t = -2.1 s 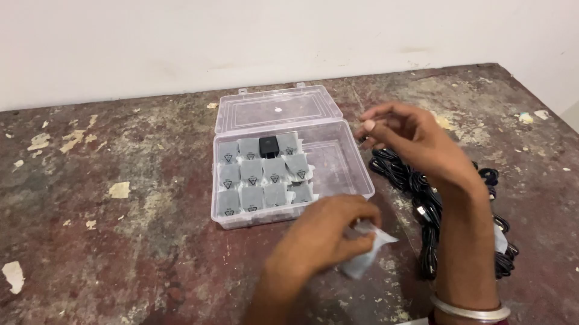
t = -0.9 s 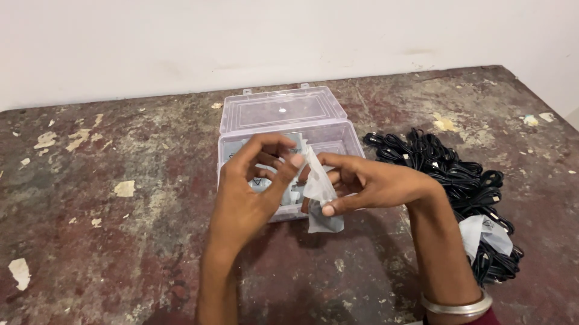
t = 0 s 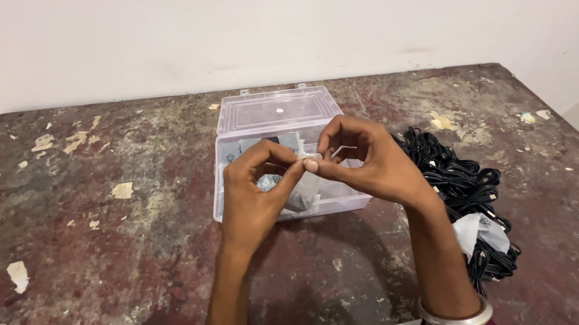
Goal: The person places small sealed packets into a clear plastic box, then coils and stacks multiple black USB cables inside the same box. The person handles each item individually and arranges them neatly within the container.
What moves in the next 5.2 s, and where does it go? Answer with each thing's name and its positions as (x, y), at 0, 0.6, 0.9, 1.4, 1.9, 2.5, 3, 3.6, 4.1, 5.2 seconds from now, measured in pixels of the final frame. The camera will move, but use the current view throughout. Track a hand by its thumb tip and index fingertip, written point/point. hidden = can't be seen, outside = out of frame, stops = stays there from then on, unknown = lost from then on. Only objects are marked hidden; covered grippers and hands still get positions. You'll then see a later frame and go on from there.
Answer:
charger in translucent white packet: (304, 186) (317, 177) (326, 169) (309, 163) (314, 164) (312, 171) (304, 175) (310, 167) (324, 154) (291, 167)
left hand: (303, 162)/(298, 162) (307, 165)/(297, 152) (322, 185)/(319, 169) (297, 158)/(303, 155) (297, 160)/(296, 147) (289, 161)/(297, 149) (289, 156)/(297, 144) (311, 164)/(308, 149) (326, 183)/(319, 165) (287, 163)/(292, 150)
right hand: (315, 170)/(322, 157) (341, 148)/(335, 133) (344, 142)/(340, 122) (316, 174)/(315, 155) (331, 155)/(331, 152) (334, 153)/(330, 120) (324, 167)/(311, 151) (315, 164)/(308, 141) (326, 131)/(331, 152) (291, 174)/(268, 155)

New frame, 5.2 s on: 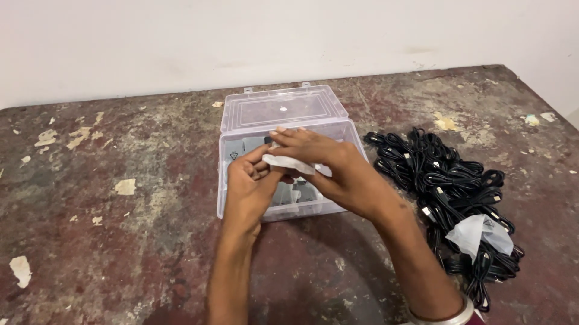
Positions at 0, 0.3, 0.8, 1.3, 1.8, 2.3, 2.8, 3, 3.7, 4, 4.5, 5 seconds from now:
charger in translucent white packet: (291, 166) (292, 171) (291, 163) (300, 156) (306, 173) (307, 185) (306, 187) stops
left hand: (288, 162)/(292, 149) (279, 160)/(287, 149) (264, 158)/(280, 162) (293, 158)/(287, 134) (300, 163)/(301, 152) (302, 174)/(301, 166) (300, 178)/(300, 171) (296, 178)/(299, 172) (297, 178)/(299, 172) (296, 179)/(299, 170) (298, 185)/(299, 173) (296, 178)/(300, 167)
right hand: (292, 173)/(268, 154) (293, 194)/(262, 149) (285, 183)/(268, 148) (305, 159)/(294, 139) (310, 160)/(302, 152) (315, 179)/(313, 170) (311, 185)/(307, 175) (311, 185)/(306, 177) (308, 184)/(309, 180) (307, 184)/(313, 179) (304, 182)/(309, 176) (318, 180)/(318, 171)

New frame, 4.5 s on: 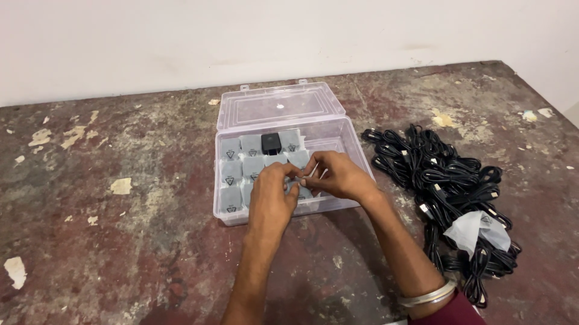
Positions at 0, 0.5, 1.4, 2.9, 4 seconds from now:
left hand: (297, 185)/(298, 173) (295, 178)/(299, 167) (265, 188)/(263, 168) (268, 189)/(268, 170) (242, 178)/(223, 148)
right hand: (303, 181)/(308, 176) (317, 180)/(317, 171) (309, 190)/(309, 159) (320, 138)/(314, 155) (308, 180)/(310, 146)

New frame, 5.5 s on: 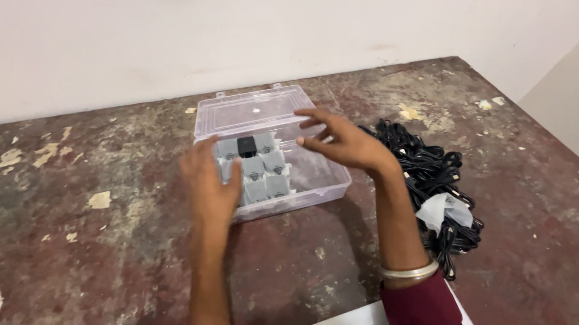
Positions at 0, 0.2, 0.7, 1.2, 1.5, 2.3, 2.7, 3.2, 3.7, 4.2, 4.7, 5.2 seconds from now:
charger in translucent white packet: (444, 211) (444, 211) (444, 211) (355, 188) (305, 171) (290, 142) (294, 132) (284, 145) (272, 147) (273, 135) (275, 134) (250, 133)
left hand: (236, 160)/(215, 137) (339, 182)/(336, 166) (424, 213)/(421, 204) (351, 180)/(351, 172) (302, 155)/(301, 149) (279, 142)/(271, 128) (293, 147)/(290, 137) (279, 146)/(271, 128) (262, 146)/(258, 127) (257, 137)/(264, 129) (283, 147)/(269, 118) (247, 139)/(241, 122)
right hand: (299, 142)/(296, 113) (316, 113)/(314, 90) (335, 121)/(329, 99) (339, 134)/(323, 108) (322, 198)/(296, 145) (302, 138)/(301, 127) (302, 135)/(298, 109) (295, 151)/(283, 134) (283, 175)/(261, 133) (283, 161)/(273, 128) (286, 140)/(282, 120) (262, 149)/(256, 120)

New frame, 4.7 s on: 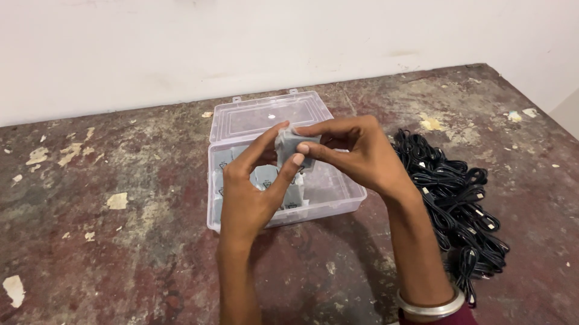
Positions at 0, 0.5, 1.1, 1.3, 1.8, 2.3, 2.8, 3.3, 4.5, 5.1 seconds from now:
charger in translucent white packet: (295, 149) (266, 145) (222, 154) (221, 156) (220, 157) (223, 157) (219, 152) (220, 153) (221, 153) (219, 157)
left hand: (299, 158)/(285, 126) (262, 146)/(256, 129) (213, 155)/(208, 137) (213, 163)/(205, 137) (221, 174)/(210, 146) (223, 177)/(218, 151) (230, 173)/(227, 157) (225, 179)/(218, 152) (240, 175)/(220, 146) (301, 205)/(299, 191)
right hand: (303, 150)/(299, 129) (277, 158)/(272, 127) (245, 174)/(237, 150) (241, 173)/(234, 152) (235, 181)/(232, 151) (255, 177)/(239, 152) (252, 177)/(234, 156) (251, 182)/(241, 141) (321, 121)/(318, 108) (387, 156)/(396, 138)

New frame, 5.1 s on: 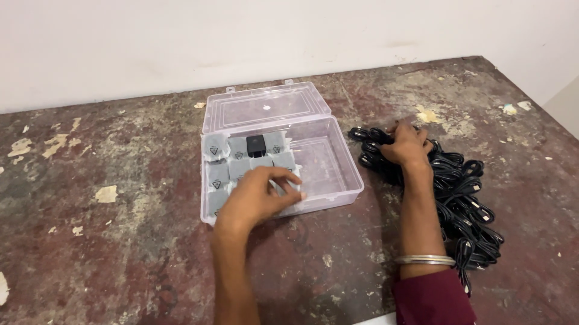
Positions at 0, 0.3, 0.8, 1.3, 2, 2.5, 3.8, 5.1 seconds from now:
coiled black USB cable: (398, 135) (397, 133) (379, 128) (369, 108) (327, 146) (336, 216) (337, 205) (313, 144)
left hand: (299, 198)/(297, 184) (306, 213)/(302, 193) (305, 206)/(301, 198) (305, 210)/(301, 200) (304, 226)/(302, 217) (311, 241)/(312, 230) (330, 212)/(328, 199) (322, 157)/(317, 142)
right hand: (384, 150)/(393, 133) (378, 149)/(388, 133) (376, 132)/(385, 125) (370, 107)/(373, 100) (339, 143)/(324, 129) (333, 205)/(319, 186) (334, 149)/(334, 149) (328, 149)/(321, 105)

